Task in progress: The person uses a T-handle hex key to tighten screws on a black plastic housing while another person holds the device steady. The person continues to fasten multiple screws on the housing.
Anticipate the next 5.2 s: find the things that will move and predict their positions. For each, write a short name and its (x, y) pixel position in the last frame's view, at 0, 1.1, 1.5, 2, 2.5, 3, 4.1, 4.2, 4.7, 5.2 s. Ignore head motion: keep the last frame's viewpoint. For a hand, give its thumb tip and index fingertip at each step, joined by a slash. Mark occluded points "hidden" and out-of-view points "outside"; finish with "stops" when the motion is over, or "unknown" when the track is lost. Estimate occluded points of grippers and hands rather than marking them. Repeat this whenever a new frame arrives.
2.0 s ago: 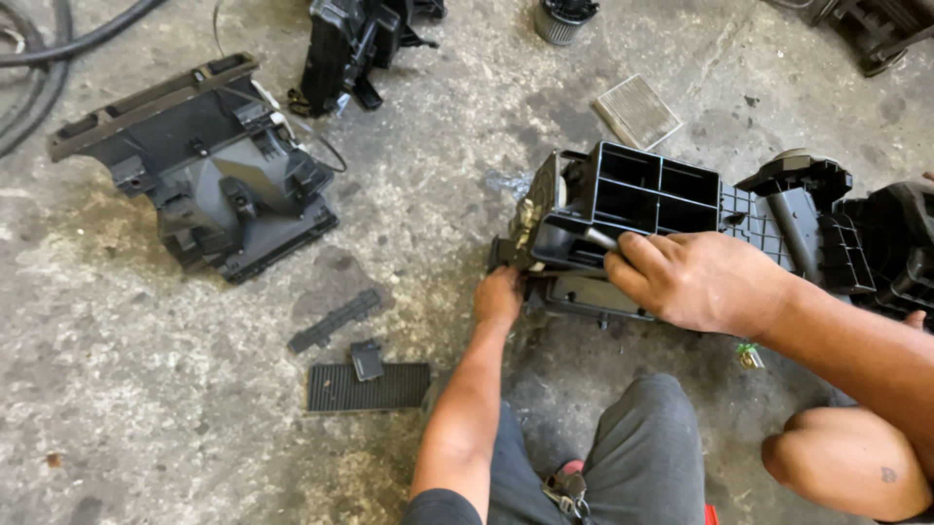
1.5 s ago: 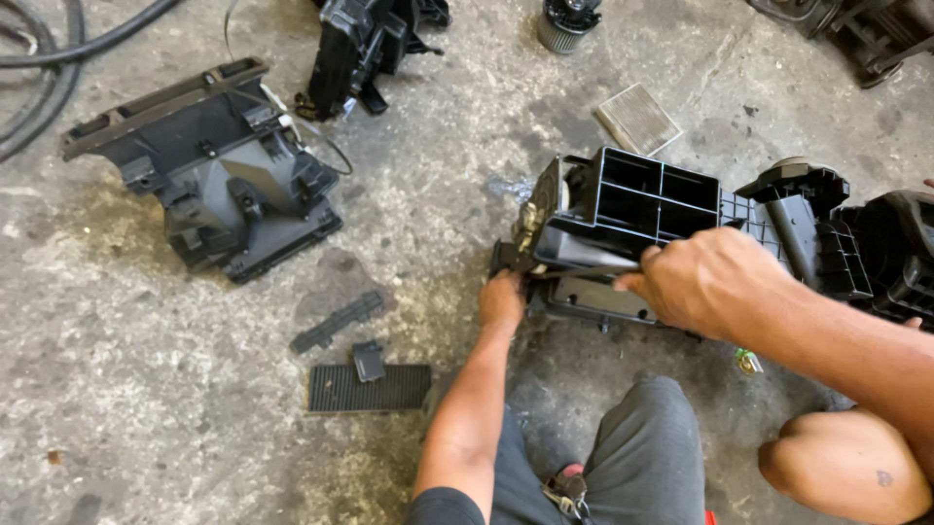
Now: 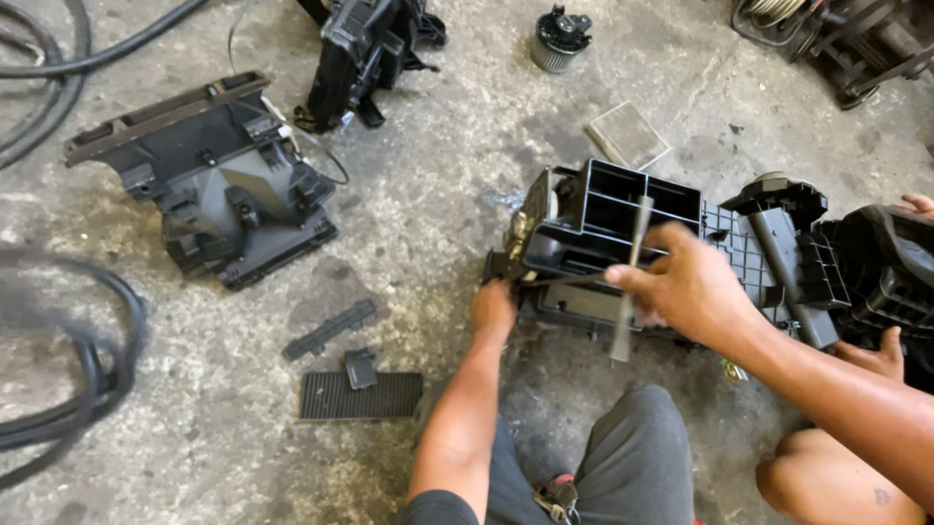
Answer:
metal T-handle wrench: (610, 281) (618, 267) (606, 263) (603, 264) (589, 272) (590, 274) (598, 269) (604, 268) (579, 271) (585, 292)
left hand: (511, 289)/(511, 288) (608, 269)/(596, 260) (595, 267)/(586, 260) (596, 266)/(585, 263) (585, 274)/(578, 266) (573, 278)/(568, 265) (593, 271)/(583, 267) (591, 272)/(581, 267) (511, 288)/(508, 282) (515, 298)/(512, 288)
right hand: (618, 275)/(641, 258) (643, 271)/(647, 253) (622, 246)/(646, 253) (619, 260)/(645, 236) (605, 270)/(630, 253) (615, 267)/(635, 283) (601, 266)/(631, 261) (609, 256)/(641, 264) (634, 280)/(591, 252) (619, 320)/(597, 299)

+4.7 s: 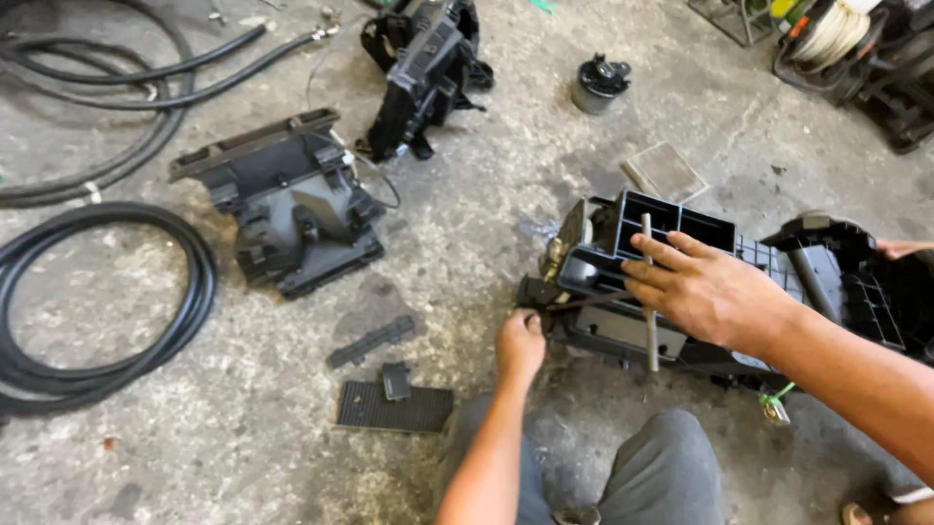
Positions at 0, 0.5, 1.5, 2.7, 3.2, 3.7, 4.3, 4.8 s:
metal T-handle wrench: (613, 296) (619, 316) (715, 476) outside (763, 498) (744, 512) (716, 510) (702, 512)
small metal screws: hidden hidden (416, 353) hidden (418, 345) hidden hidden (457, 355)
left hand: (545, 314)/(542, 308) (548, 325)/(546, 316) (424, 354)/(420, 352) (458, 348)/(459, 347) (414, 331)/(421, 335) (453, 361)/(456, 354) (454, 364)/(451, 356) (461, 336)/(466, 345)
right hand: (668, 307)/(626, 278) (653, 344)/(631, 323) (776, 500)/(769, 485) (742, 394)/(727, 371) (782, 388)/(763, 354) outside outside outside

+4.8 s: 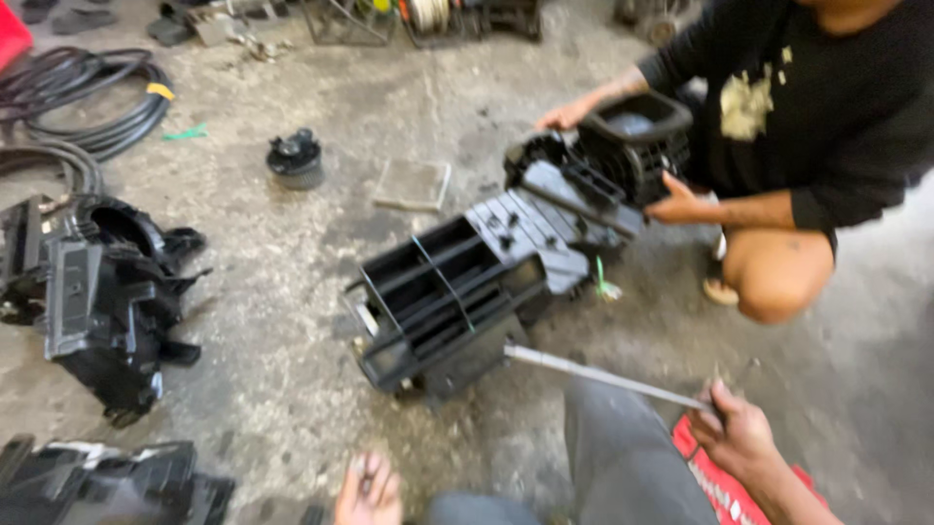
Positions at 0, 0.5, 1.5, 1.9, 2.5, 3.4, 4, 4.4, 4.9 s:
metal T-handle wrench: (625, 384) (698, 403) (724, 386) (717, 385) (683, 370) (659, 343) (657, 307) (649, 297) (634, 270)
small metal screws: (366, 478) (472, 415) (642, 314) (633, 323) (597, 312) hidden hidden hidden hidden
left hand: (355, 460)/(366, 462) (531, 357)/(531, 351) (637, 309)/(640, 317) (629, 310)/(631, 320) (594, 299)/(601, 302) (582, 299)/(585, 295) (585, 296)/(589, 292) stops
right hand: (719, 382)/(707, 401) (787, 431)/(772, 446) (797, 420)/(787, 437) (801, 425)/(796, 445) (749, 403)/(747, 404) (707, 361)/(712, 359) (707, 308)/(709, 298) (692, 298)/(689, 287) (687, 251)/(678, 248)

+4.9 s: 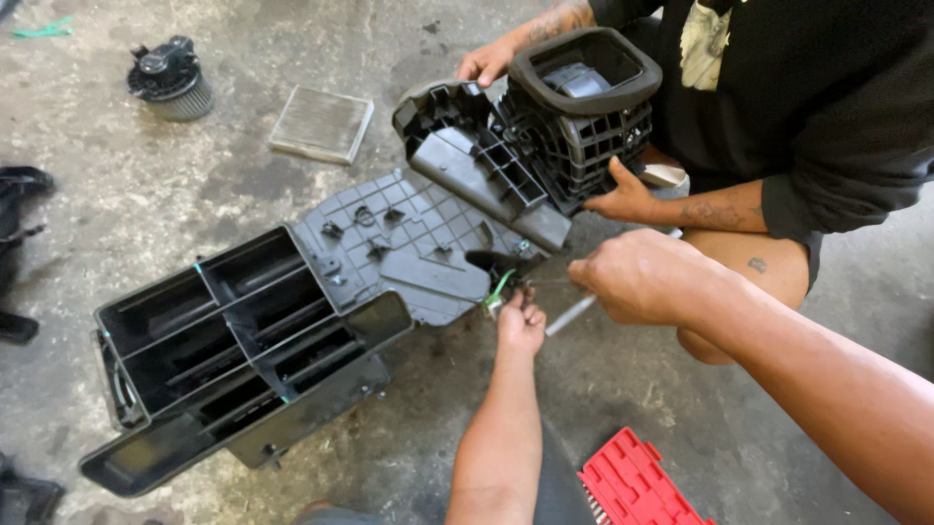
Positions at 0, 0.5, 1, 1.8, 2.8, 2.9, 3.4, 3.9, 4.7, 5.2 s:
metal T-handle wrench: (563, 283) (570, 268) (569, 280) (569, 266) (587, 233) (588, 232) (577, 230) (586, 230) (582, 246) (590, 228)
left hand: (518, 285)/(523, 284) (513, 287)/(516, 282) (516, 290)/(520, 285) (514, 286)/(519, 282) (518, 287)/(521, 280) (541, 294)/(546, 291) (573, 259)/(543, 246) (576, 256)/(563, 245) (587, 268)/(573, 259) (584, 250)/(572, 237)
right hand: (609, 295)/(599, 286) (615, 283)/(599, 274) (621, 294)/(603, 284) (610, 285)/(600, 280) (614, 191)/(606, 164) (621, 208)/(596, 176) (605, 225)/(613, 188) (609, 232)/(600, 197) (598, 246)/(620, 236) (602, 221)/(623, 215)

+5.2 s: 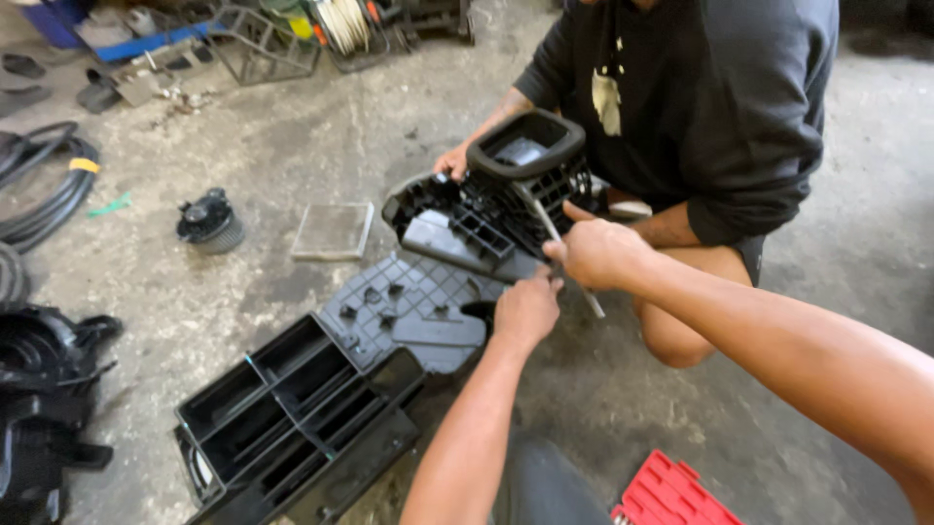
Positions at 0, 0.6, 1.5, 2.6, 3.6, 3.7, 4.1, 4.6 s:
metal T-handle wrench: (558, 262) (562, 263) (553, 271) (547, 272) (542, 270) (540, 269) (542, 266) (541, 277)
left hand: (558, 282)/(548, 274) (556, 283)/(546, 278) (548, 288)/(539, 285) (545, 295)/(538, 291) (539, 294)/(531, 289) (536, 295)/(528, 290) (537, 295)/(529, 290) (461, 405)/(465, 395)
right hand: (561, 255)/(579, 246) (571, 263)/(556, 228) (543, 254)/(564, 255) (538, 250)/(565, 255) (529, 237)/(562, 258) (535, 239)/(528, 226) (532, 226)/(553, 232) (544, 240)/(565, 234)

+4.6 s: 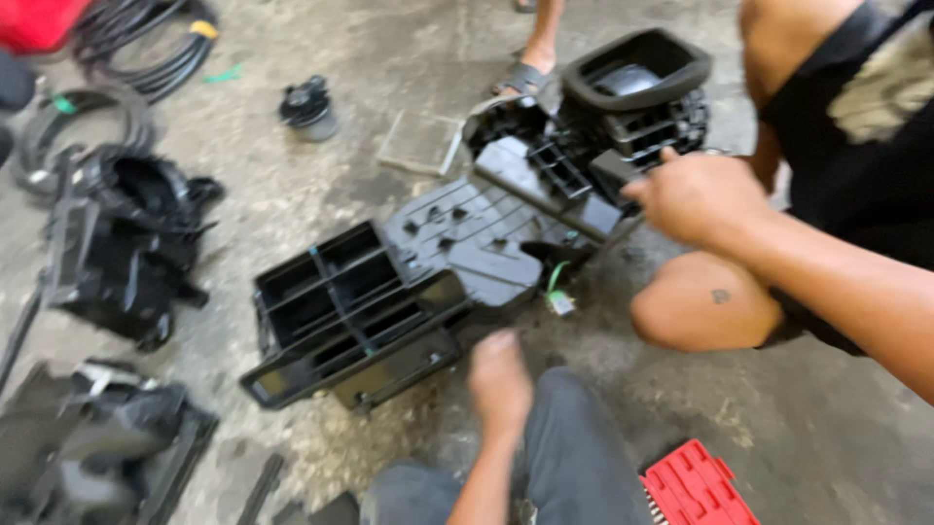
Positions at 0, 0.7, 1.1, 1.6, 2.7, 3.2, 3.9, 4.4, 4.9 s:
metal T-handle wrench: (619, 236) (624, 246) (566, 280) (514, 317) (704, 440) (732, 432) (710, 431) (697, 430) (682, 400)
long black plastic housing with vents: (467, 241) (453, 247) (417, 253) (400, 262) stops
left hand: (500, 346)/(506, 337) (251, 386)/(266, 400) (193, 354)/(206, 377) (274, 359)/(290, 364) (559, 339)/(566, 356) (598, 308)/(605, 317) (592, 312)/(600, 317) (598, 313)/(605, 323) (587, 293)/(594, 300)
right hand: (633, 196)/(661, 193) (628, 205)/(660, 210) (572, 249)/(592, 205) (542, 309)/(542, 285) (800, 489)/(792, 511) (812, 506)/outside (791, 505)/(771, 509) (779, 495)/(768, 509) (758, 464)/(749, 476)

